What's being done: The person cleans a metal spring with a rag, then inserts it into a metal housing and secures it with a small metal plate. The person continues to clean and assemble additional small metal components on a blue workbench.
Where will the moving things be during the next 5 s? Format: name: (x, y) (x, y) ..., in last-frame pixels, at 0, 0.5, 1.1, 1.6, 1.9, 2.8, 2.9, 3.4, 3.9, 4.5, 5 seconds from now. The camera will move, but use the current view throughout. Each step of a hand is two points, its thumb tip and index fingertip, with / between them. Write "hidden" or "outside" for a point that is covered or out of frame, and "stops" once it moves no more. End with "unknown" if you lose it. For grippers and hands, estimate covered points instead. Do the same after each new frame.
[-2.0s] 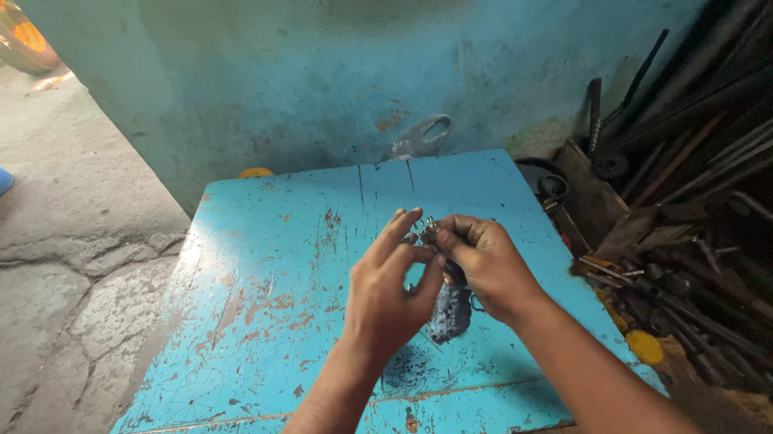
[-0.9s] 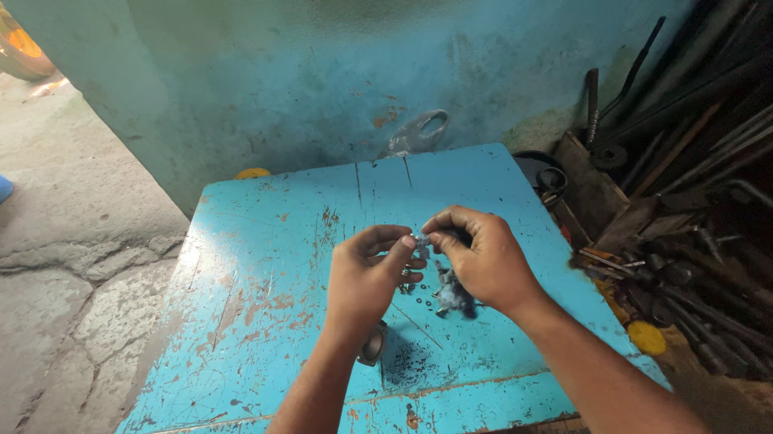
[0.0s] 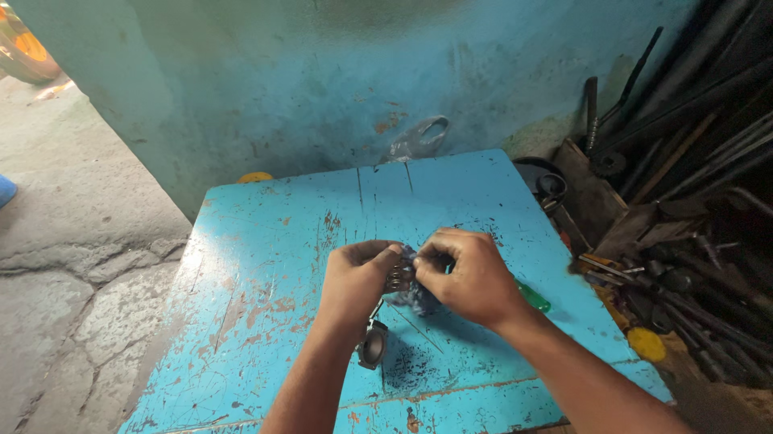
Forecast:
metal coil spring: (397, 274) (387, 271) (406, 272) (415, 245) (411, 232) (480, 295) (481, 292) (470, 255) (444, 263) stops
dirty blue-grey rag: (420, 293) (402, 271) (462, 315) (449, 300) (439, 246) (518, 373) (494, 372) (492, 304) (445, 305) (460, 336) (483, 286)
left hand: (395, 249)/(404, 250) (393, 242)/(404, 235) (409, 250)/(412, 249) (411, 243)/(417, 237) (405, 230)/(412, 230) (464, 270)/(491, 271) (467, 267)/(485, 262) (455, 233)/(468, 225) (436, 239)/(457, 239) (439, 235)/(464, 242) (444, 233)/(464, 239)
right hand: (421, 266)/(423, 264) (410, 304)/(415, 307) (416, 266)/(405, 243) (425, 249)/(419, 230) (419, 247)/(420, 239) (495, 265)/(486, 260) (486, 256)/(484, 236) (496, 246)/(493, 241) (466, 253)/(457, 253) (473, 246)/(462, 238) (492, 222)/(493, 226)

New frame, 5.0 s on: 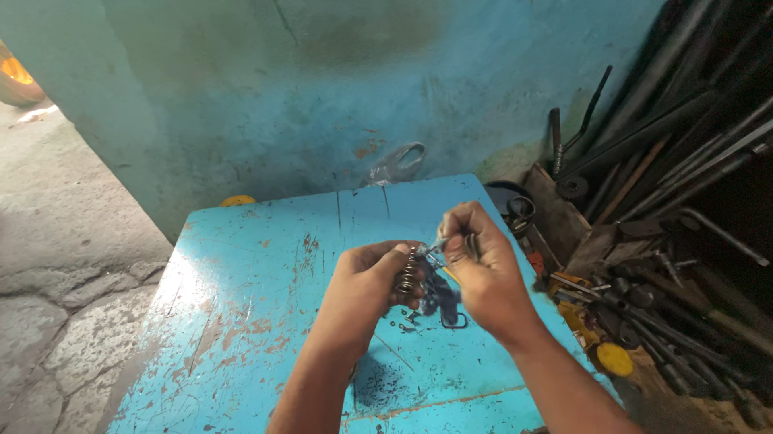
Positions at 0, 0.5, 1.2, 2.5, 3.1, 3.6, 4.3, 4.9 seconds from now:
metal coil spring: (408, 272) (416, 281) (407, 257) (407, 253) (406, 251) (411, 250) stops
dirty blue-grey rag: (438, 293) (422, 329) (413, 318) (478, 330) (457, 309) (471, 322) (461, 317) (455, 317)
left hand: (405, 247)/(425, 253) (426, 255)/(425, 261) (390, 237)/(389, 226) (406, 245)/(412, 245) (406, 245)/(412, 231) (414, 249)/(420, 228) (412, 257)/(415, 240) (431, 264)/(421, 241)
right hand: (446, 237)/(447, 240) (462, 226)/(465, 224) (459, 242)/(458, 242) (429, 259)/(414, 233) (444, 237)/(423, 245) (430, 251)/(425, 248) (433, 249)/(423, 238) (434, 247)/(428, 248)

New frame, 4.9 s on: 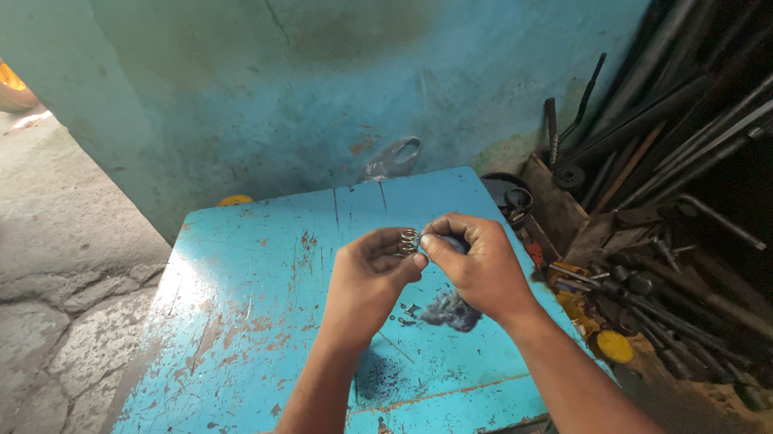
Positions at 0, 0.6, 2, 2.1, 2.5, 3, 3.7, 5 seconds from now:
left hand: (424, 258)/(415, 235) (413, 254)/(423, 225) (410, 245)/(414, 232) (410, 248)/(425, 233) (414, 254)/(410, 226) (416, 248)/(415, 230) (414, 251)/(417, 236) (409, 248)/(405, 228)

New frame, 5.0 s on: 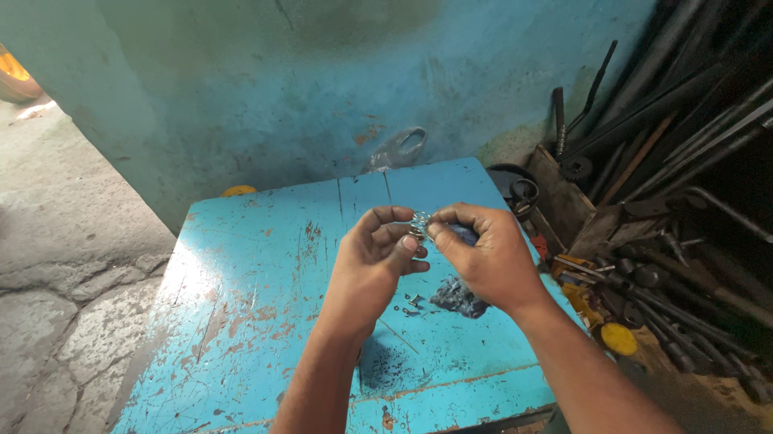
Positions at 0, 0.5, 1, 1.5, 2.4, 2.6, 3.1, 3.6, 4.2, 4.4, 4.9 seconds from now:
dirty blue-grey rag: (459, 297) (461, 296) (457, 296) (456, 298) (456, 325) (451, 317) (465, 309) (462, 304) (457, 302) stops
left hand: (416, 237)/(412, 217) (414, 242)/(430, 218) (409, 234)/(425, 216) (426, 243)/(412, 208) (413, 236)/(410, 208) (406, 229)/(400, 211) (427, 244)/(412, 207) (426, 239)/(425, 223) (421, 244)/(417, 209) (416, 245)/(418, 206) (417, 247)/(413, 211)

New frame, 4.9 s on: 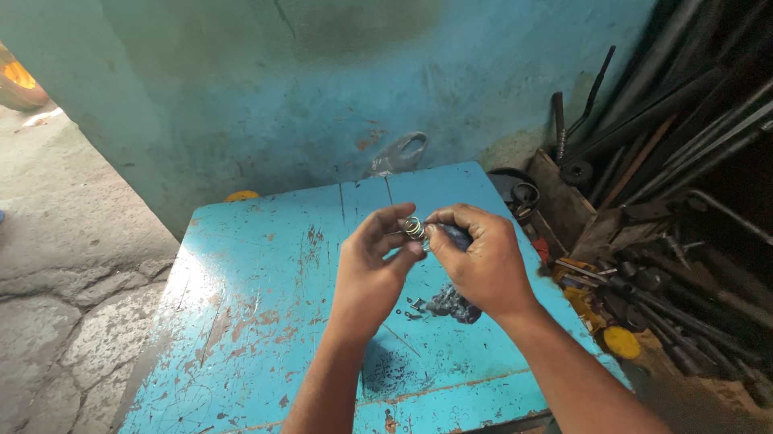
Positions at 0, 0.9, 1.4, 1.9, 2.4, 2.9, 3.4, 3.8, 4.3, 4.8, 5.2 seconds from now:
left hand: (418, 248)/(413, 213) (419, 245)/(415, 224) (425, 253)/(418, 222) (421, 245)/(409, 217) (423, 242)/(418, 215) (413, 234)/(418, 224) (426, 240)/(420, 222) (414, 234)/(420, 224) (421, 242)/(415, 224) (419, 244)/(420, 221) (417, 239)/(420, 227)

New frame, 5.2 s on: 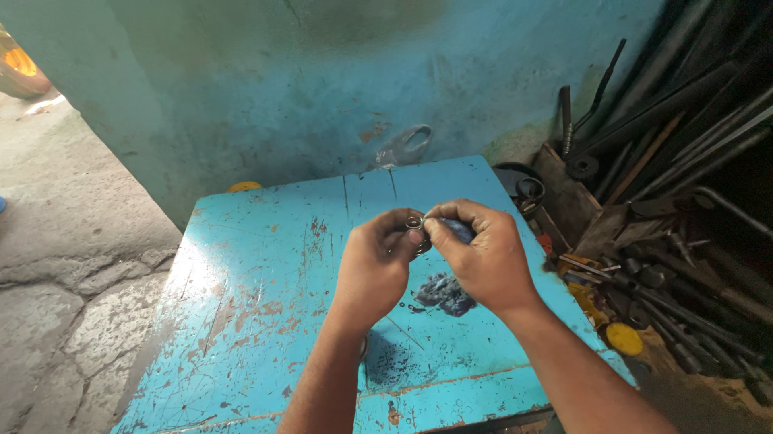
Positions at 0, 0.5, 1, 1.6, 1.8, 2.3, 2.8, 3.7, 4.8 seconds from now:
metal coil spring: (415, 230) (413, 225) (414, 224) (426, 241) (426, 240) (397, 240) hidden hidden (388, 317)
dirty blue-grey rag: (446, 294) (450, 298) (463, 304) (491, 275) (496, 281) (495, 285) (510, 289) (490, 337) (513, 337)
left hand: (421, 232)/(423, 221) (422, 237)/(415, 225) (424, 236)/(416, 221) (423, 236)/(438, 216) (419, 240)/(433, 205) (400, 233)/(401, 219) (330, 295)/(334, 282) (320, 309)/(329, 295) (352, 314)/(354, 301)
right hand: (430, 226)/(427, 223) (431, 227)/(429, 224) (431, 224)/(428, 221) (473, 195)/(470, 197) (473, 199)/(472, 204) (478, 202)/(478, 207) (486, 216)/(485, 221) (453, 311)/(456, 300) (393, 319)/(382, 302)

